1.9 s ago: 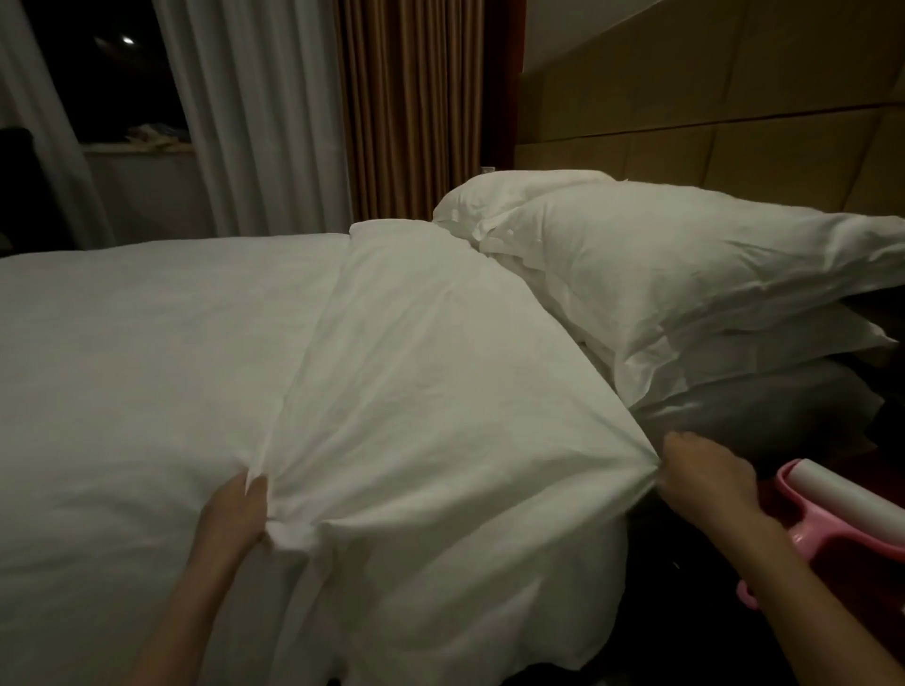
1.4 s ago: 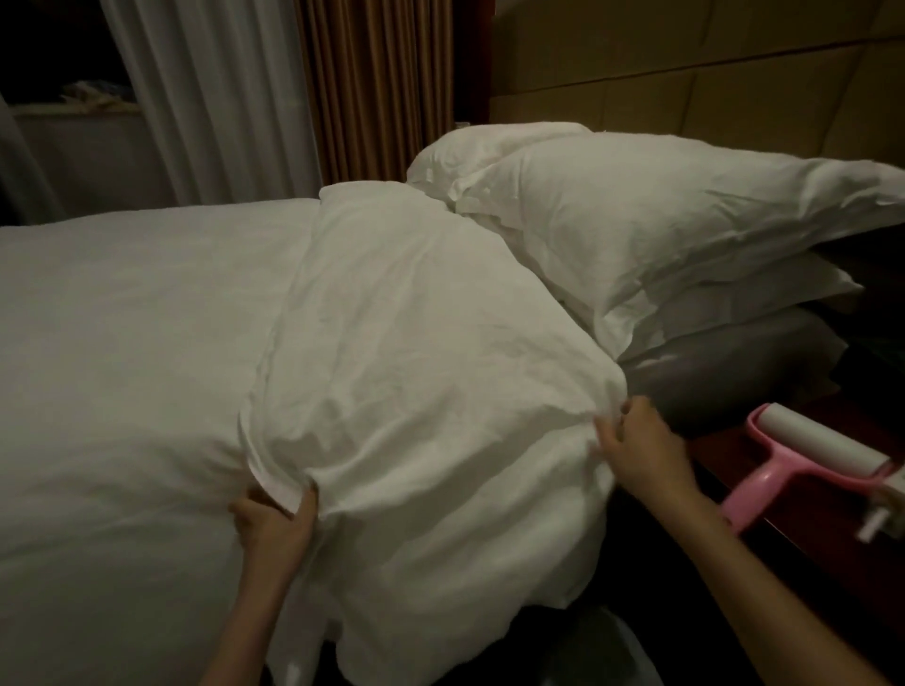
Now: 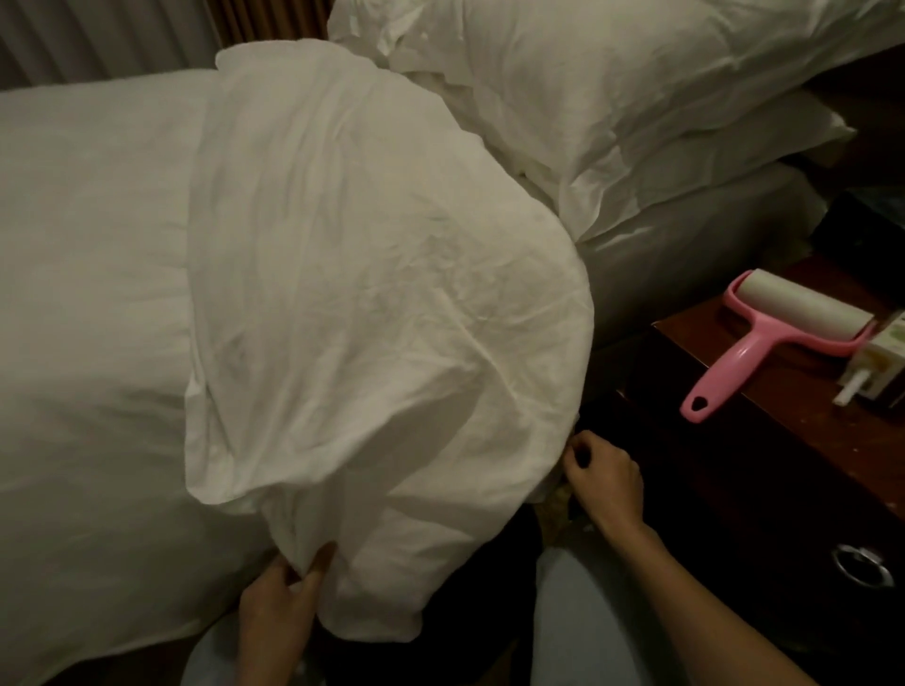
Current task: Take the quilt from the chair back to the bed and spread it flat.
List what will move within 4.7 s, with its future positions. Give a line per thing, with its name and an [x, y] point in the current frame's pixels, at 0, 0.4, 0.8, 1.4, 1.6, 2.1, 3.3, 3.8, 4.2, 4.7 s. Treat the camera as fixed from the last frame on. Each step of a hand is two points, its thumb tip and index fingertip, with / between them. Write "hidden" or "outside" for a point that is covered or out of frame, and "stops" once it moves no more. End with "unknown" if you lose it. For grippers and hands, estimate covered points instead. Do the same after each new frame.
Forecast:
white quilt: [297, 332] [297, 325] [299, 324] [316, 317] [316, 334] [324, 341] [228, 351] [160, 361] [118, 385] [140, 381]
left hand: [333, 550]/[316, 560] [316, 565]/[298, 566] [321, 573]/[314, 584] [346, 566]/[331, 566] [349, 574]/[337, 570] [362, 581]/[334, 551] [275, 513]/[275, 517] [48, 618]/[69, 610] [285, 452]/[235, 431] [350, 445]/[338, 431]
right hand: [566, 448]/[566, 447] [564, 435]/[560, 426] [578, 438]/[576, 438] [600, 448]/[602, 456] [617, 460]/[616, 475] [555, 474]/[544, 476] [440, 412]/[462, 451] [280, 359]/[295, 362] [307, 344]/[187, 348] [297, 367]/[266, 353]

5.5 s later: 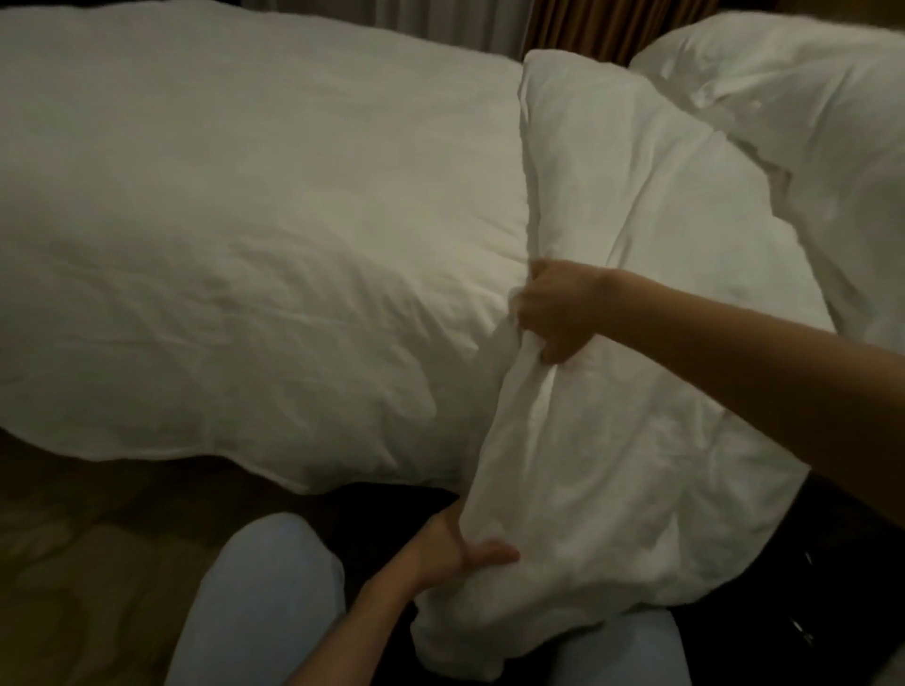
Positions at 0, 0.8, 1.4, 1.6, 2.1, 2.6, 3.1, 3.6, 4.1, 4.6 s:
white quilt: [417, 290] [469, 320] [499, 348] [505, 348] [518, 341] [526, 361] [534, 358] [609, 328] [568, 236] [545, 207]
left hand: [523, 549]/[499, 492] [512, 543]/[461, 476] [491, 509]/[488, 499] [460, 507]/[436, 485] [522, 617]/[515, 610] [504, 596]/[491, 593] [505, 577]/[549, 566] [673, 300]/[695, 255] [654, 211]/[657, 174] [577, 185]/[532, 196]
right hand: [533, 354]/[533, 322] [547, 346]/[586, 274] [542, 355]/[579, 288] [541, 351]/[577, 288] [592, 555]/[560, 527] [629, 576]/[638, 561] [665, 626]/[661, 628] [710, 335]/[720, 309] [664, 206]/[671, 175] [807, 243]/[797, 264]

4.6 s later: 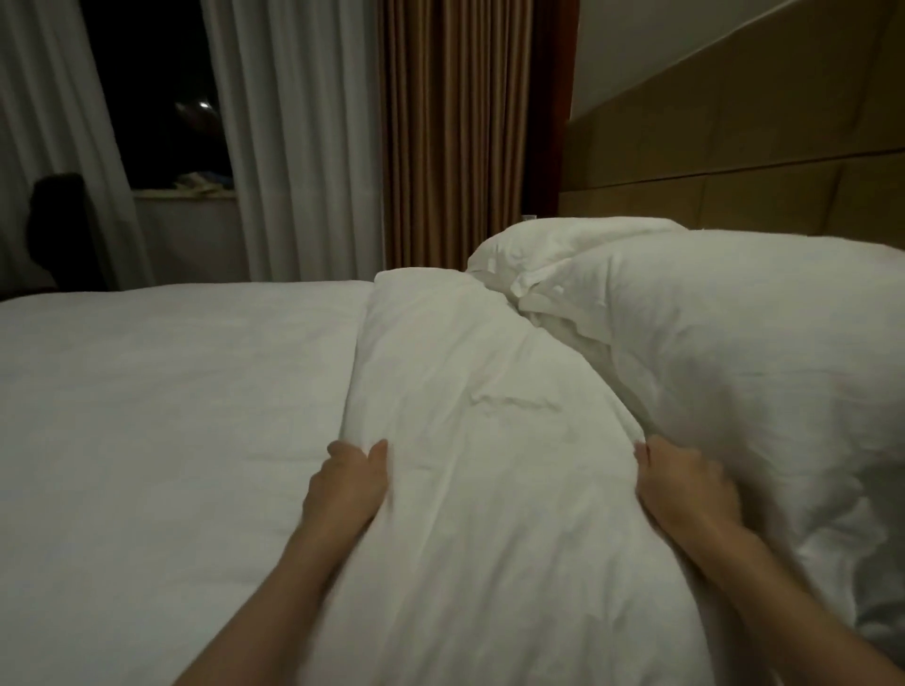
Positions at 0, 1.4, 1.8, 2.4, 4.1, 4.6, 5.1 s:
white quilt: [346, 474] [308, 610] [320, 603] [360, 584] [330, 334] [329, 313] [321, 322]
left hand: [379, 436]/[338, 455] [407, 630]/[367, 587] outside [428, 514]/[418, 467] unknown
right hand: [645, 437]/[651, 455] [691, 545]/[734, 573] [666, 525]/[684, 484] outside [355, 312]/[372, 326] [368, 299]/[371, 299] [388, 360]/[393, 366]

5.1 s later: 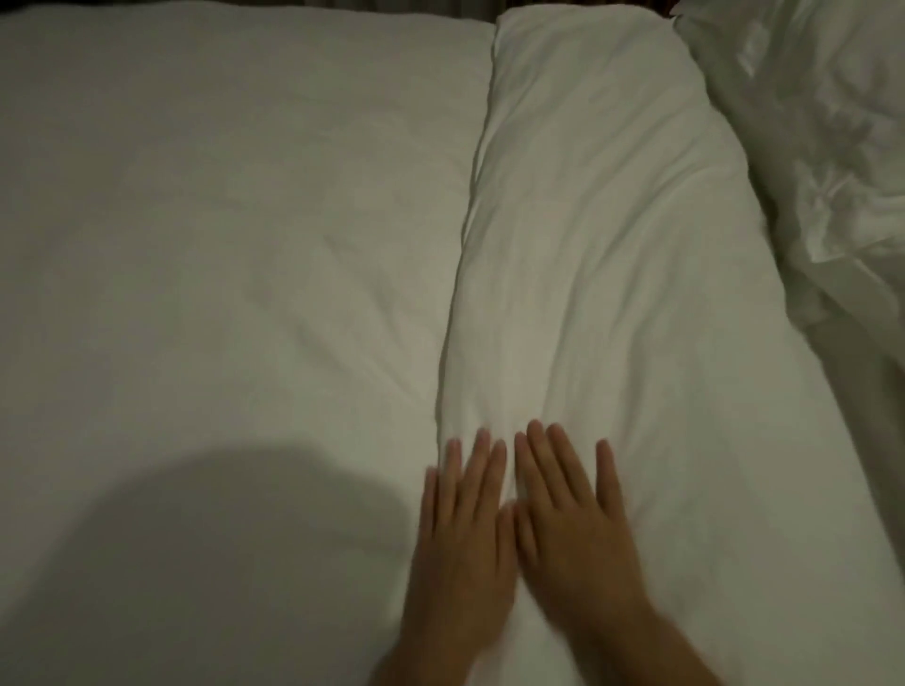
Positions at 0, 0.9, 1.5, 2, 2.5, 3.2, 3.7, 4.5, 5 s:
white quilt: [403, 339] [138, 461] stops
left hand: [505, 499]/[501, 443] [169, 679]/[202, 599] outside/[2, 497] outside outside outside outside outside outside
right hand: [521, 492]/[523, 450] [247, 636]/[280, 562] [117, 519]/[163, 457] [183, 372]/[220, 332] outside outside outside outside outside

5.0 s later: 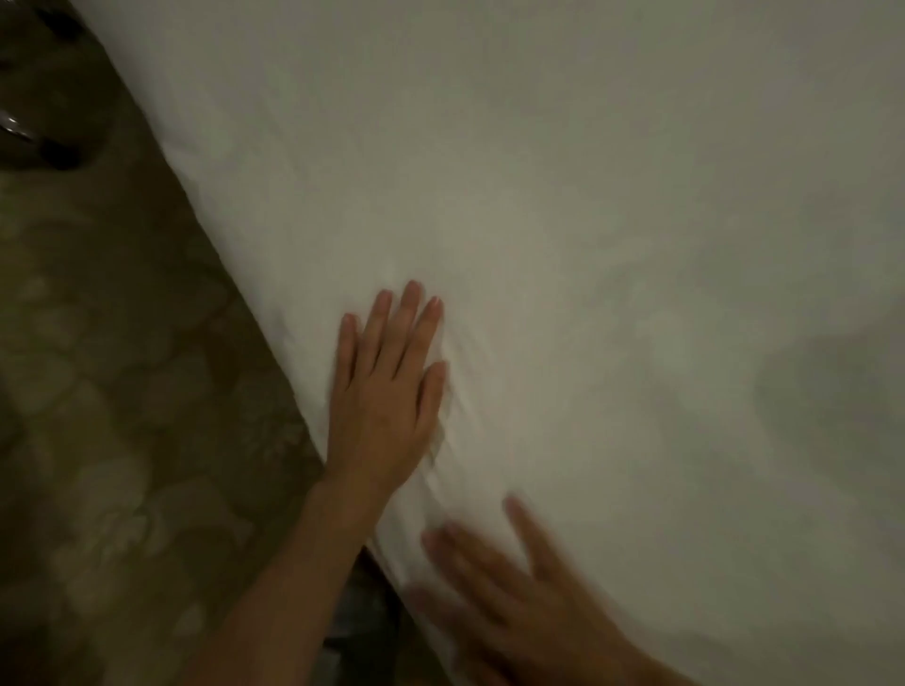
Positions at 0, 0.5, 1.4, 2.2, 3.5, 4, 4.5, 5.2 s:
left hand: [435, 356]/[430, 301] [304, 275]/[323, 224] outside outside outside outside outside outside
right hand: [464, 577]/[434, 514] [397, 284]/[423, 239] [305, 69]/[316, 32] outside outside outside outside outside

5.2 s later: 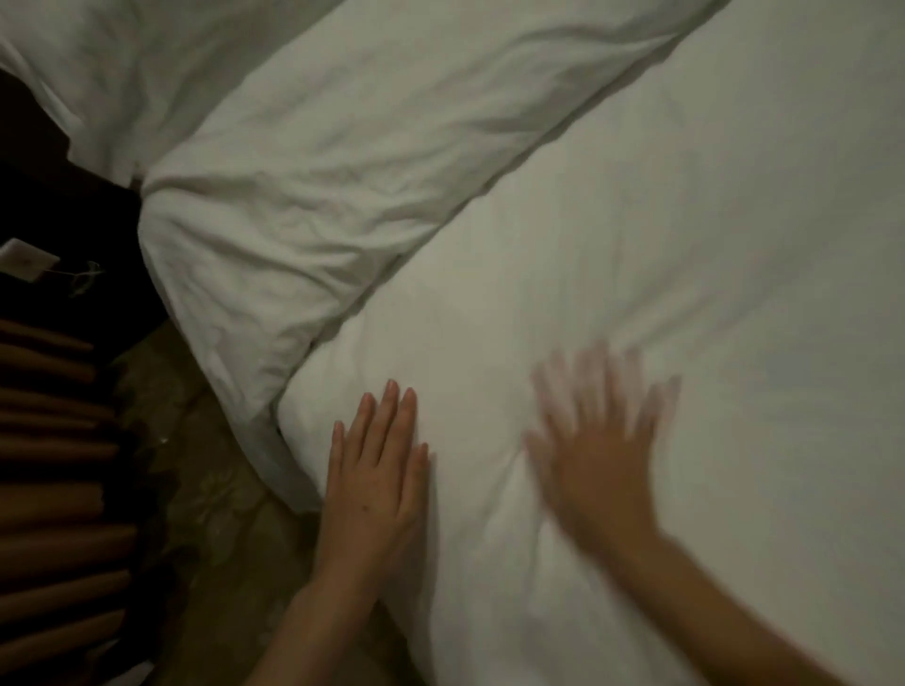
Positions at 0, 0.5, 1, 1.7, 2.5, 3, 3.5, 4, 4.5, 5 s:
white quilt: [594, 311] [594, 311] [594, 311] [296, 196] [251, 212] [332, 249] [336, 261] [299, 264] [360, 272] [393, 321]
left hand: [421, 440]/[412, 394] [412, 339]/[406, 301] [313, 287]/[327, 248] [148, 295]/[163, 313] [185, 278]/[210, 292] [120, 296]/[122, 312] [241, 378]/[260, 413] [181, 470]/[189, 477] [250, 312]/[272, 271] [256, 330]/[280, 289]
right hand: [533, 435]/[551, 377] [684, 150]/[722, 116] [330, 304]/[331, 298] [176, 261]/[192, 239] [120, 266]/[135, 269] [160, 418]/[185, 403] [220, 376]/[221, 380] [242, 317]/[263, 277] [256, 381]/[283, 402] [291, 471]/[305, 501]

